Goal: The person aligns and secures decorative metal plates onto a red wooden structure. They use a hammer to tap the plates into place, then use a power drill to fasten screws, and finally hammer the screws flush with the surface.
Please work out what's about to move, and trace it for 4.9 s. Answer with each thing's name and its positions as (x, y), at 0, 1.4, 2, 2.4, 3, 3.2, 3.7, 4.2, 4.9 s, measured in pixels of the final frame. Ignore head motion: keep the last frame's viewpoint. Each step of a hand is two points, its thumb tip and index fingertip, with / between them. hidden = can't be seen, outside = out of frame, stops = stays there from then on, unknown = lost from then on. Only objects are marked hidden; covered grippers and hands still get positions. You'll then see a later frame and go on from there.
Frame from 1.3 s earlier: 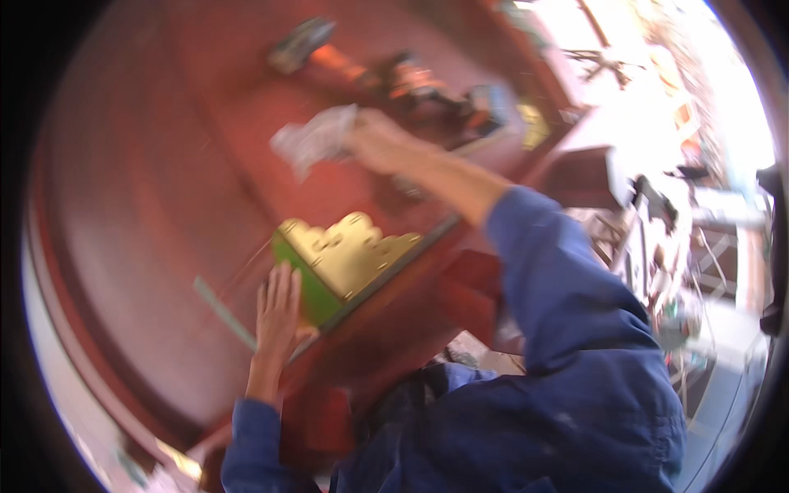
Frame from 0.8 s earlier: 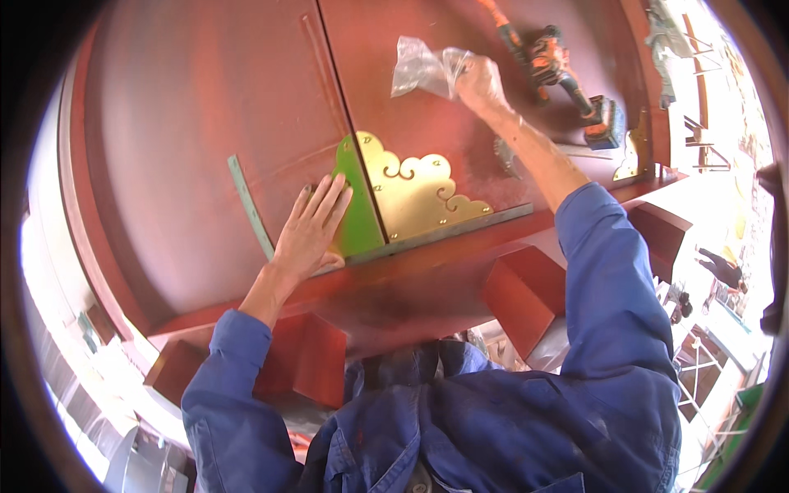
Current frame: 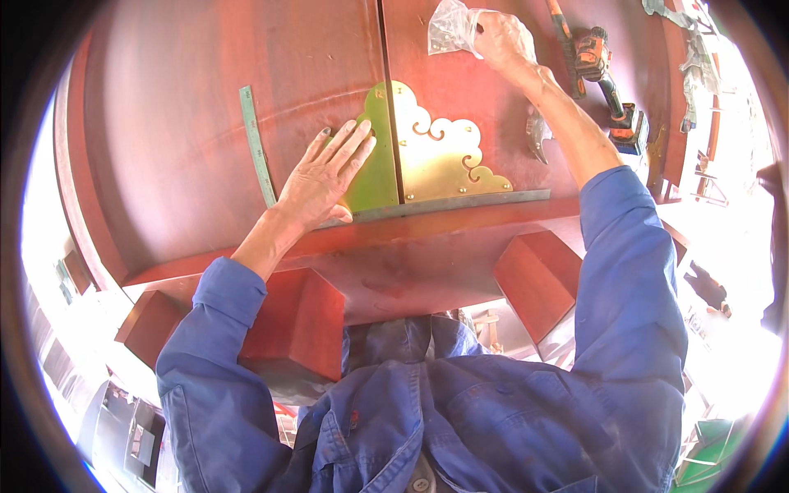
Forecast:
clear plastic bag of nails: (456, 30) (494, 46) stops
claw hammer with wooden handle: (542, 138) (542, 138) (542, 138) (542, 138) (542, 138) (542, 138) (538, 113) (423, 114) (425, 97)
right hand: (467, 25)/(467, 23) (396, 60)/(391, 61) (390, 89)/(388, 92) (385, 89)/(386, 93) (410, 90)/(413, 71) (558, 128)/(563, 107) (542, 146)/(549, 135) (454, 120)/(473, 114) (444, 110)/(466, 102)

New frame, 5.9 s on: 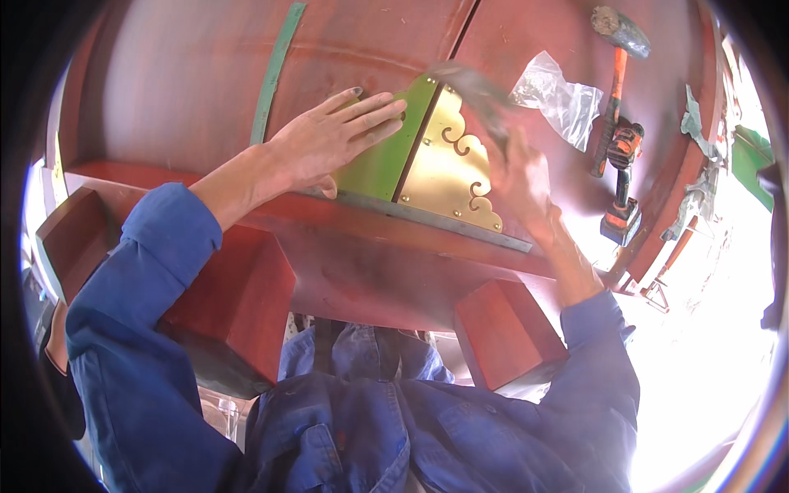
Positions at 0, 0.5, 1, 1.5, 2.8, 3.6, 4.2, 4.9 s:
claw hammer with wooden handle: (493, 123) (487, 123) (487, 125) (546, 194) stops
orange and black cordless drill: (623, 175) (623, 175) (623, 175) (623, 175) (623, 175) (660, 227) (480, 253) (465, 255)
left hand: (330, 194)/(399, 122) (330, 196)/(399, 122) (328, 192)/(397, 121) (330, 188)/(400, 118) (321, 189)/(394, 116) (331, 181)/(402, 117) (349, 179)/(420, 117) (349, 181)/(422, 121)
right hand: (479, 140)/(503, 146) (479, 141)/(501, 150) (480, 138)/(504, 146) (539, 201)/(555, 196) (639, 161)/(653, 145) (636, 227)/(648, 200) (466, 264)/(472, 238) (449, 273)/(472, 246)

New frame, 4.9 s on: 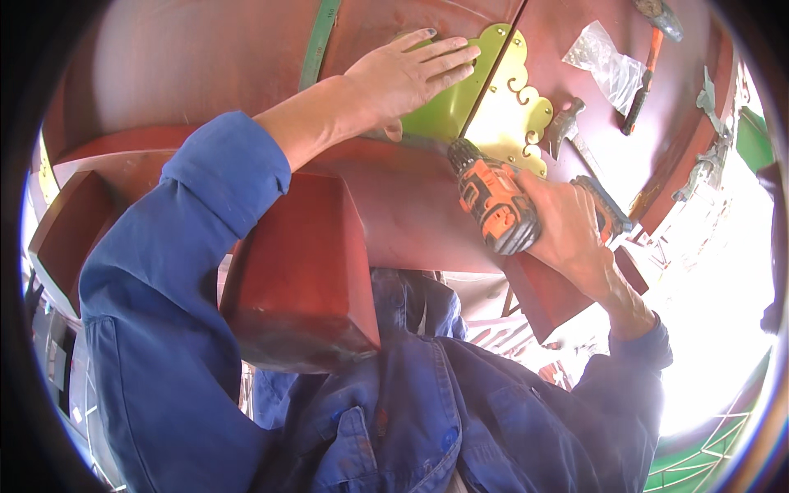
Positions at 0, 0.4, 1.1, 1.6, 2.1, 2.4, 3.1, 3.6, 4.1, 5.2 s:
clear plastic bag of nails: (607, 67) (607, 67) (607, 67) (607, 67) (607, 67) (607, 67) (607, 67) (607, 67) (607, 67) (579, 23)
orange and black cordless drill: (515, 203) (521, 203) (518, 198) (517, 195) (516, 190) (515, 193) (645, 230) (634, 155) (642, 159) (642, 159)
left hand: (387, 126)/(470, 67) (395, 128)/(473, 68) (396, 129)/(473, 66) (396, 128)/(474, 67) (398, 126)/(474, 67) (400, 128)/(475, 66) (388, 129)/(467, 65) (357, 140)/(437, 65) (353, 140)/(432, 63) (362, 141)/(440, 66)
right hand: (504, 221)/(525, 195) (501, 220)/(527, 197) (502, 211)/(527, 190) (503, 209)/(529, 188) (502, 207)/(525, 183) (504, 209)/(525, 183) (609, 240)/(617, 216) (621, 160)/(644, 143) (637, 138)/(645, 128) (584, 35)/(576, 33)

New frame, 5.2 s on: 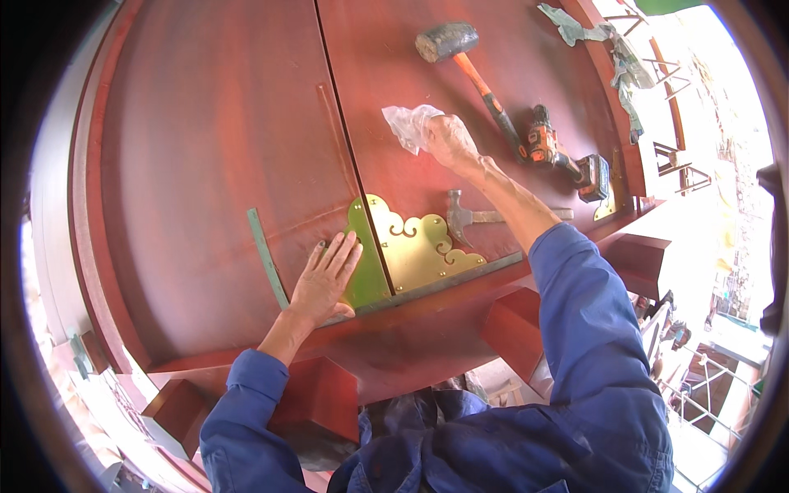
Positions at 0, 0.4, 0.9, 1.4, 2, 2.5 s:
clear plastic bag of nails: (413, 127) (401, 141) (402, 129) (412, 119) (435, 138) (435, 138)
right hand: (426, 129)/(423, 132) (408, 134)/(412, 134) (410, 131)/(410, 128) (434, 116)/(441, 117) (402, 285)/(411, 284) (392, 289)/(386, 291)

